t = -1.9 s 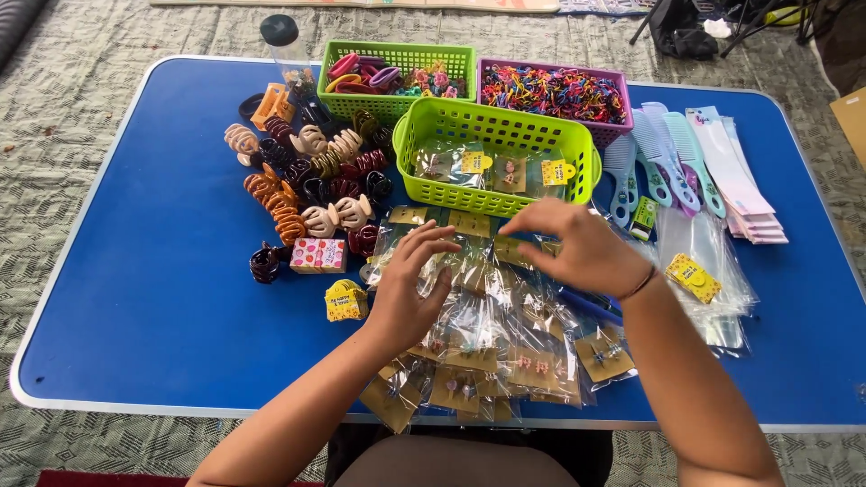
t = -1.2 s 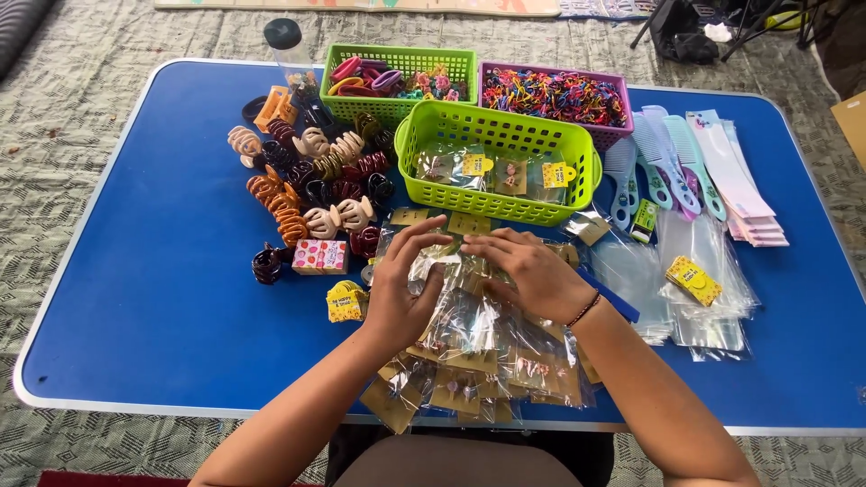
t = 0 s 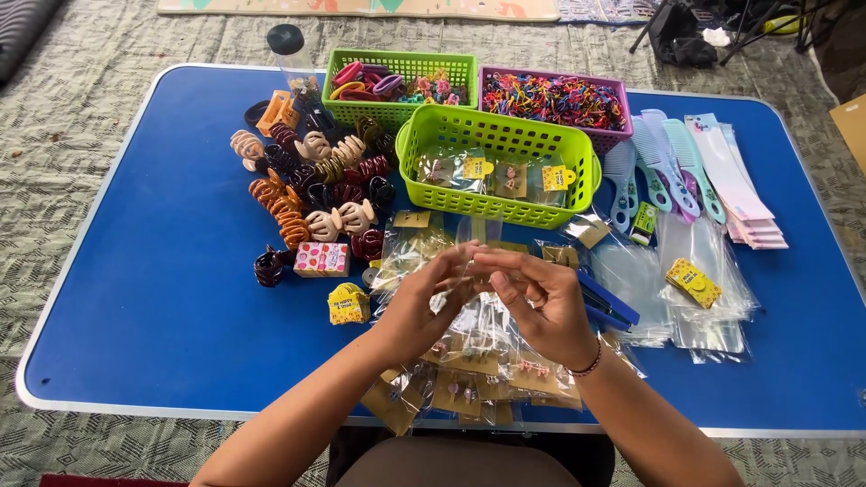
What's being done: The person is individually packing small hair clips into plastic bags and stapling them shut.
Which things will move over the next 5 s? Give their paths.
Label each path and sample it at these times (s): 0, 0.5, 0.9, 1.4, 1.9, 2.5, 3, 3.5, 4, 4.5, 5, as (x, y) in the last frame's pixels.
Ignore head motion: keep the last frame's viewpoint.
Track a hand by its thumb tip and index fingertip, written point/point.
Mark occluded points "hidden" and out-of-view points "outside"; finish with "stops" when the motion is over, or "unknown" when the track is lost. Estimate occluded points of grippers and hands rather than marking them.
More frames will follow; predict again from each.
clear bag with hair clips on a brown card: (470, 271) (472, 308) (476, 312) (480, 311) (476, 297) (475, 323) (479, 328) (483, 331) (466, 313) (462, 302) (479, 310)
left hand: (470, 289)/(479, 249) (457, 264)/(488, 262) (449, 257)/(468, 244) (472, 283)/(471, 256) (484, 274)/(488, 264) (486, 304)/(487, 293) (486, 305)/(489, 297) (491, 313)/(492, 315) (484, 284)/(483, 283) (457, 269)/(465, 273) (480, 279)/(488, 281)
right hand: (497, 273)/(481, 259) (499, 268)/(498, 265) (507, 270)/(497, 257) (500, 281)/(498, 270) (504, 272)/(511, 245) (491, 278)/(490, 271) (489, 276)/(494, 274) (488, 278)/(487, 282) (572, 234)/(564, 221) (678, 290)/(699, 260) (686, 290)/(714, 268)

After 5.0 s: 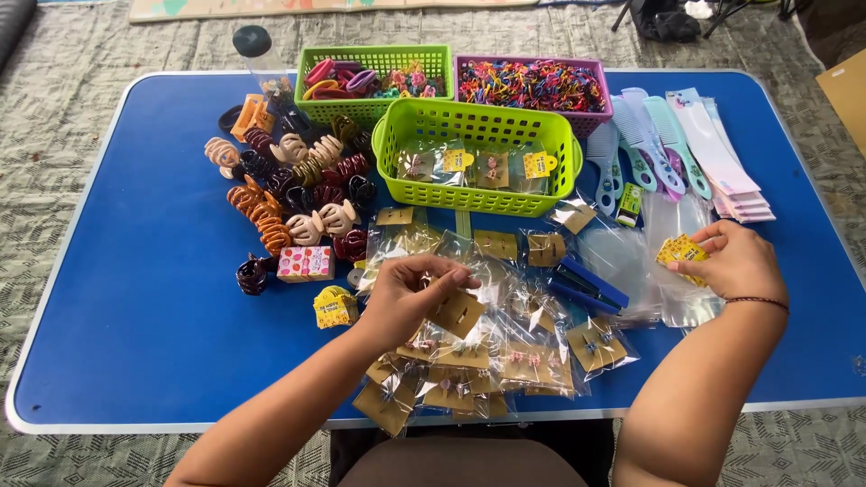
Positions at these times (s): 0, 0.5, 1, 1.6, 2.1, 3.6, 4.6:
clear bag with hair clips on a brown card: (457, 308) (439, 285) (452, 313) (447, 319) (447, 320) (448, 313) (452, 314)
yellow folded label tag: (683, 253) (685, 255) (536, 249) (490, 278) (498, 257) (499, 264) (489, 273)
left hand: (459, 276)/(469, 278) (442, 259)/(449, 256) (472, 286)/(472, 283) (468, 295)/(462, 298) (466, 294)/(461, 299) (469, 289)/(466, 288) (468, 293)/(469, 289)
right hand: (672, 271)/(698, 248) (674, 269)/(701, 247) (532, 277)/(538, 227) (495, 305)/(488, 258) (506, 263)/(494, 242) (506, 261)/(498, 241) (482, 284)/(482, 247)

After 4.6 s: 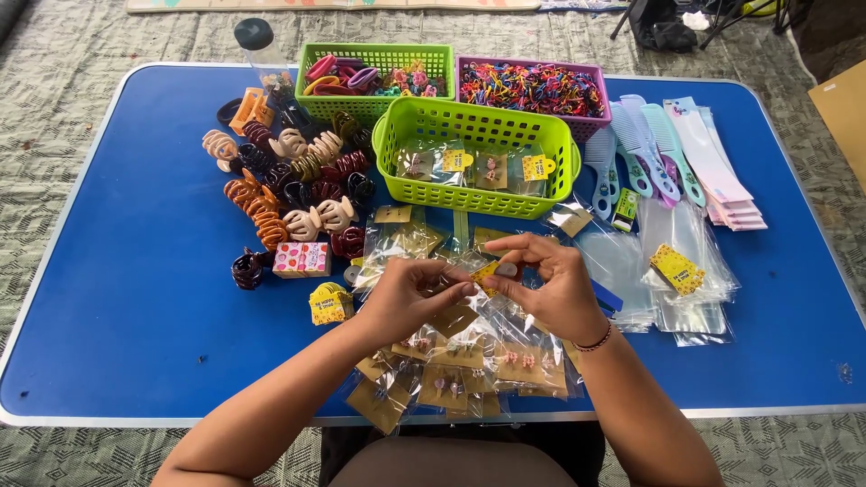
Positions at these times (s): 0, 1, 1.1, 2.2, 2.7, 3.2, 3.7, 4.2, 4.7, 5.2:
clear bag with hair clips on a brown card: (453, 311) (452, 312) (452, 312) (448, 313) (439, 296) (444, 300) (445, 306) (434, 293) (402, 237) (407, 254)
yellow folded label tag: (491, 272) (492, 275) (492, 275) (486, 278) (472, 255) (478, 262) (494, 266) (488, 282) (454, 235) (460, 251)
blue stapler: (606, 298) (606, 298) (606, 298) (606, 298) (606, 298) (606, 298) (606, 298) (606, 298) (567, 282) (583, 250)
left hand: (470, 290)/(471, 287) (467, 276)/(472, 277) (468, 277)/(473, 278) (471, 287)/(467, 276) (460, 263)/(457, 256) (463, 272)/(460, 264) (378, 281)/(460, 247) (473, 304)/(464, 278) (453, 249)/(433, 225) (453, 261)/(439, 242)
right hand: (484, 283)/(484, 246) (487, 287)/(485, 240) (487, 287)/(485, 243) (486, 289)/(484, 237) (496, 278)/(503, 252) (486, 277)/(489, 253) (503, 285)/(512, 246) (496, 304)/(512, 277) (549, 307)/(566, 263) (572, 247)/(573, 229)

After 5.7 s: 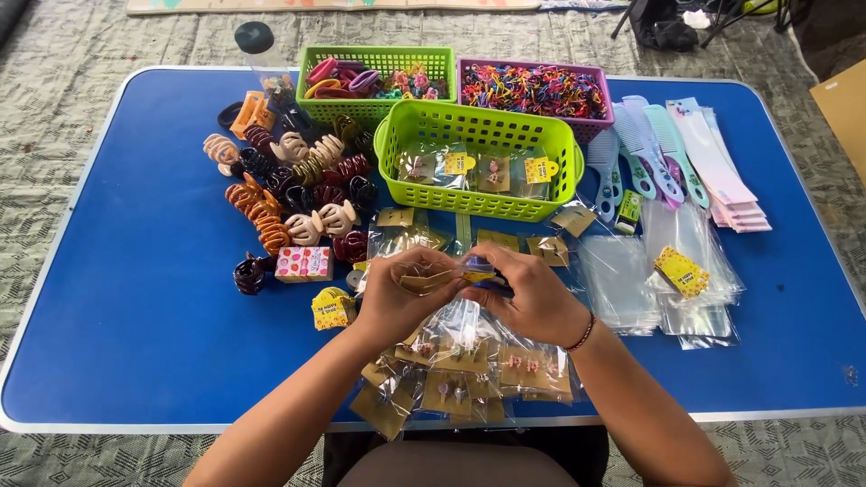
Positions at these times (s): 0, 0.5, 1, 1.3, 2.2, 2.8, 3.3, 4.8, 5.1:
blue stapler: (487, 273) (484, 273) (485, 273) (487, 274) (490, 275) (510, 277) (581, 309) stops
right hand: (462, 288)/(464, 259) (466, 282)/(466, 255) (465, 281)/(465, 267) (466, 281)/(467, 268) (469, 282)/(468, 269) (475, 303)/(481, 252) (478, 294)/(474, 271) (473, 281)/(475, 287) (473, 283)/(478, 293)

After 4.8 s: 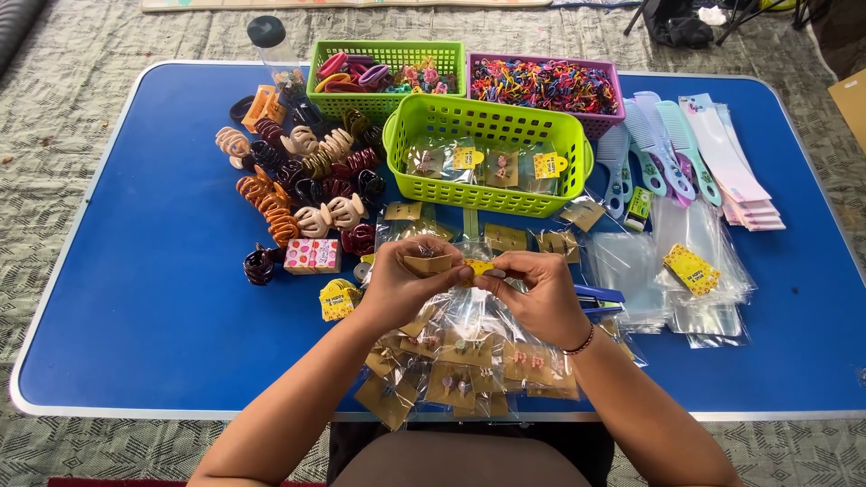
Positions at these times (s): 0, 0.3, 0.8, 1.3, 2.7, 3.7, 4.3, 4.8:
clear bag with hair clips on a brown card: (430, 264) (431, 267) (429, 268) (430, 270) (508, 166) (516, 158) stops
clear bag with hair clips on a brown card: (402, 211) (402, 211) (402, 211) (402, 211) (402, 211) (402, 211) (435, 245) (477, 282)
yellow folded label tag: (479, 268) (482, 270) (480, 265) (479, 268) (544, 173) stops
left hand: (473, 274)/(462, 263) (477, 278)/(464, 267) (471, 275)/(460, 264) (472, 279)/(462, 267) (443, 248)/(434, 216) (408, 250)/(410, 245) (440, 272)/(446, 284) (454, 252)/(465, 240)
right hand: (481, 277)/(482, 282) (480, 278)/(485, 288) (480, 274)/(477, 282) (482, 273)/(478, 283) (561, 167)/(558, 156) (546, 201)/(511, 201) (517, 257)/(447, 242) (490, 269)/(496, 265)

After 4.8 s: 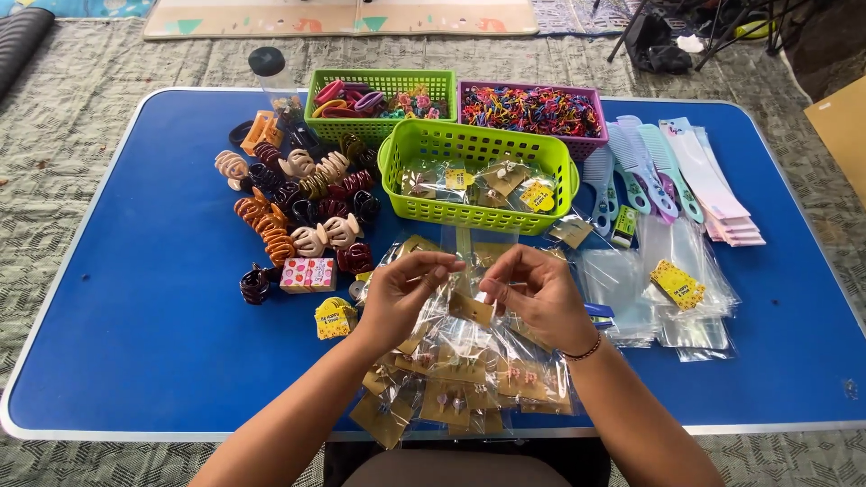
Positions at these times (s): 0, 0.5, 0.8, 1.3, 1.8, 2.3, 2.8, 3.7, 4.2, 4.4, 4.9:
clear bag with hair clips on a brown card: (471, 298) (466, 307) (466, 314) (466, 306) (457, 294) (442, 285) (444, 289) (442, 289) (442, 288) (449, 299) (448, 302)
yellow folded label tag: hidden hidden hidden hidden hidden hidden hidden (669, 273) (697, 246) (601, 238) (488, 287)
left hand: (447, 269)/(458, 257) (448, 271)/(457, 254) (436, 265)/(456, 270) (452, 274)/(442, 223) (471, 282)/(468, 273) (437, 272)/(443, 264) (444, 274)/(449, 266) (445, 276)/(450, 269) (441, 276)/(448, 269) (451, 287)/(455, 282) (460, 292)/(461, 283)
right hand: (483, 286)/(489, 281) (489, 276)/(488, 273) (500, 276)/(486, 280) (488, 289)/(487, 276) (495, 278)/(495, 263) (728, 230)/(737, 222) (612, 273)/(617, 252) (668, 301)/(685, 274) (689, 270)/(711, 245) (596, 268)/(599, 219) (501, 316)/(495, 268)

